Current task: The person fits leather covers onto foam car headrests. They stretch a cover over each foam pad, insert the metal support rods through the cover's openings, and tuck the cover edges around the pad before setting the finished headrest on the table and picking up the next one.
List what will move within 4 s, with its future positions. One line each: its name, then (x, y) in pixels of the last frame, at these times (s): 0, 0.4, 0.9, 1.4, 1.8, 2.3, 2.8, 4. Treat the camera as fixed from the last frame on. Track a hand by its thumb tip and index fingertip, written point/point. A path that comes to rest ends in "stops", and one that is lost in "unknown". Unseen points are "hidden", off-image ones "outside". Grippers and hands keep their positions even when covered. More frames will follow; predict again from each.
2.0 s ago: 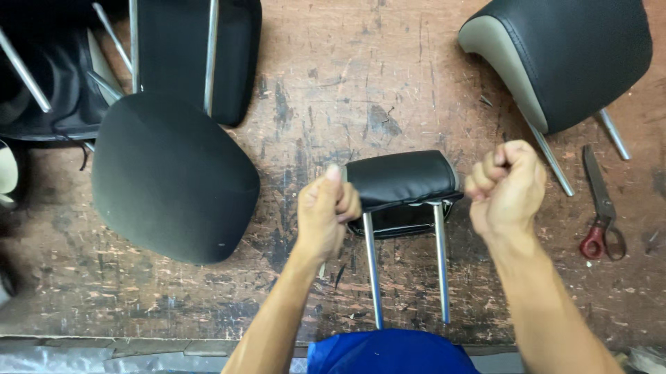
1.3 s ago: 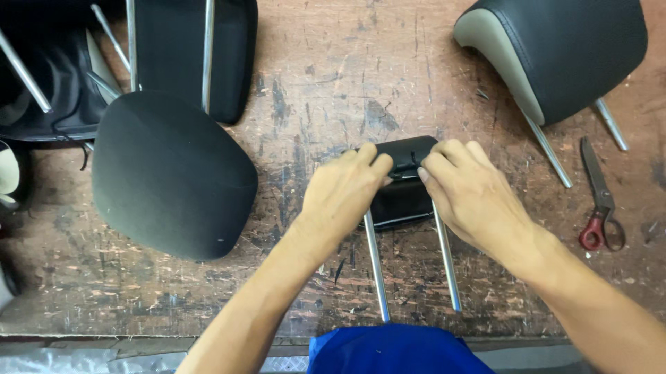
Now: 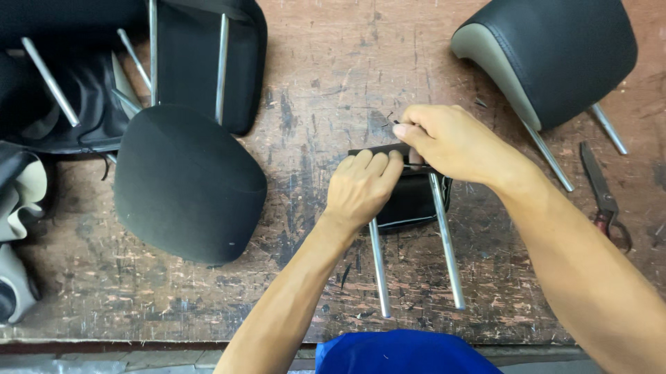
small black and grey leather headrest with metal rods: (401, 190) (407, 190) (402, 191) (393, 188) (394, 186) (391, 181) (369, 221) (365, 265)
left hand: (392, 169)/(396, 157) (391, 184)/(406, 166) (398, 166)/(398, 159) (388, 168)/(389, 170) (388, 163)/(390, 164) (363, 154)/(358, 160) (379, 275)/(386, 274) (379, 330)/(385, 318)
right hand: (399, 129)/(410, 140) (376, 68)/(382, 83) (419, 173)/(424, 160) (387, 177)/(397, 167) (390, 174)/(401, 165) (449, 190)/(462, 164) (453, 192)/(456, 177) (409, 299)/(410, 298)

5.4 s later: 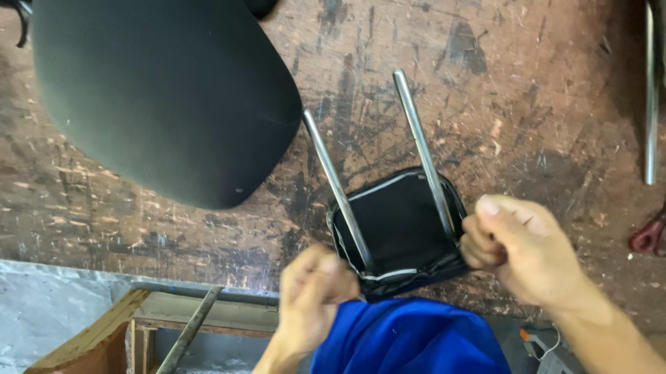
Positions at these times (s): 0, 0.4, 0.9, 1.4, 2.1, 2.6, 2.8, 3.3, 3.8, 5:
small black and grey leather headrest with metal rods: (399, 235) (401, 229) (398, 240) (398, 259) (399, 261) (402, 268) (404, 277) (401, 264) (400, 289) (398, 250)
left hand: (324, 259)/(322, 282) (398, 294)/(386, 262) (405, 278)/(393, 277) (368, 309)/(353, 275) (363, 278)/(358, 279) (410, 297)/(388, 326) (380, 276)/(357, 321) (352, 167)/(356, 196) (380, 301)/(373, 322) (399, 285)/(381, 283)
right hand: (488, 198)/(501, 239) (464, 229)/(483, 218) (419, 296)/(426, 272) (430, 292)/(428, 271) (404, 299)/(411, 289) (449, 333)/(471, 323) (449, 349)/(463, 343) (456, 277)/(458, 277) (460, 299)/(453, 292) (420, 285)/(443, 280)

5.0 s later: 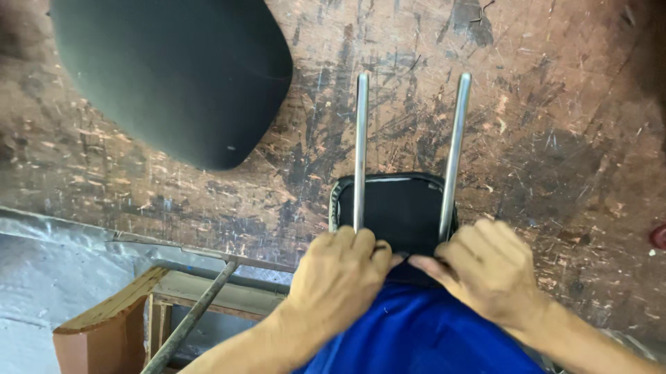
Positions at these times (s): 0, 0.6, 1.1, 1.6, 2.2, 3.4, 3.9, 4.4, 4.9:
small black and grey leather headrest with metal rods: (393, 229) (391, 235) (394, 255) (389, 255) (383, 237) (351, 230) (358, 216) (352, 222) (350, 226)
left hand: (392, 262)/(374, 259) (430, 327)/(387, 332) (370, 280)/(343, 303) (395, 303)/(384, 288) (375, 276)/(353, 276) (314, 201)/(311, 194) (317, 209)/(317, 206) (308, 218)/(302, 209) (298, 228)/(297, 209)
right hand: (415, 264)/(439, 260) (441, 261)/(451, 281) (461, 275)/(471, 298) (473, 274)/(472, 301) (434, 298)/(437, 306) (323, 205)/(314, 196) (325, 209)/(313, 201) (321, 208)/(315, 198) (316, 213)/(310, 203)

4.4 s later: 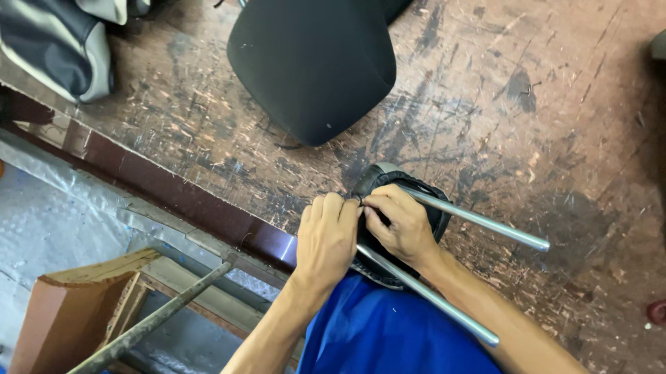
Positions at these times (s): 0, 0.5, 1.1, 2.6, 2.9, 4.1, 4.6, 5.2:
left hand: (359, 212)/(356, 203) (348, 218)/(354, 200) (350, 212)/(350, 204) (362, 236)/(366, 237) (362, 240)/(366, 239) (366, 241)/(369, 241) (373, 245)/(373, 245) (355, 238)/(350, 232)
right hand: (367, 210)/(367, 199) (363, 211)/(363, 200) (361, 211)/(360, 201) (371, 249)/(376, 236) (372, 249)/(376, 238) (368, 248)/(378, 244) (379, 257)/(385, 251) (384, 257)/(385, 250)

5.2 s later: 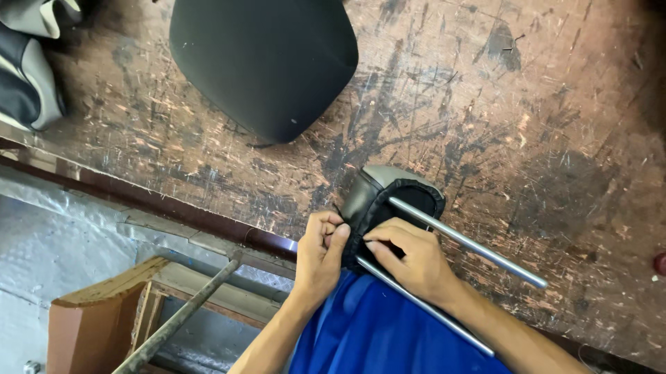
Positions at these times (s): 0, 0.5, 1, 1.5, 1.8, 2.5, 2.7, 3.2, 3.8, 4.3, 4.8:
small black and grey leather headrest with metal rods: (389, 216) (388, 223) (422, 211) (419, 205) (427, 206) (425, 210) (422, 211) (420, 206) (428, 200) stops
left hand: (345, 227)/(340, 222) (340, 226)/(336, 214) (393, 282)/(383, 260) (440, 313)/(427, 319) (420, 284)/(430, 270) (434, 227)/(435, 220) (434, 235)/(413, 229) (428, 223)/(415, 217) (434, 206)/(433, 195) (433, 236)/(434, 226) (445, 223)/(435, 225)
right hand: (375, 245)/(376, 237) (450, 276)/(433, 263) (560, 204)/(555, 188) (424, 271)/(421, 273) (432, 302)/(431, 294) (432, 250)/(439, 242) (430, 255)/(438, 249) (433, 254)/(443, 253) (454, 274)/(460, 270) (447, 238)/(452, 229) (454, 236)/(457, 227)

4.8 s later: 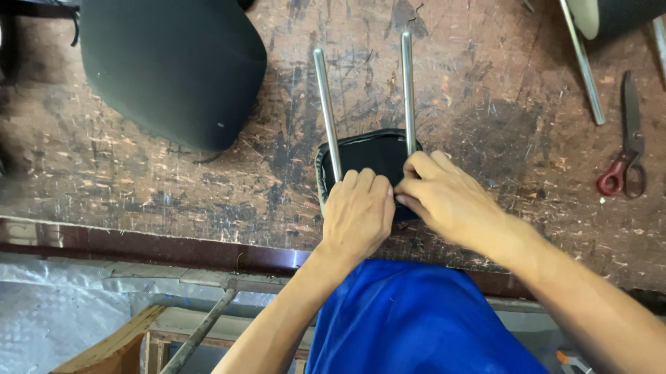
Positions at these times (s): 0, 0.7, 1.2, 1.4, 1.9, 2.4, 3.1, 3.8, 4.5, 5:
small black and grey leather headrest with metal rods: (369, 175) (372, 176) (376, 192) (397, 269) (394, 252) (406, 254) (422, 138) (428, 107) (436, 100) (436, 106)
left hand: (392, 192)/(384, 196) (403, 212)/(392, 203) (403, 206)/(381, 213) (409, 236)/(384, 249) (414, 256)/(399, 268) (434, 217)/(417, 226) (462, 163)/(438, 159) (466, 117)/(444, 123) (472, 107)/(450, 108) (474, 120)/(452, 124)
right hand: (404, 202)/(404, 193) (404, 201)/(399, 195) (413, 208)/(408, 208) (422, 252)/(426, 259) (427, 263)/(431, 256) (422, 261)/(439, 243) (437, 182)/(458, 161) (442, 157)/(459, 134) (461, 132)/(474, 108) (461, 148)/(471, 124)

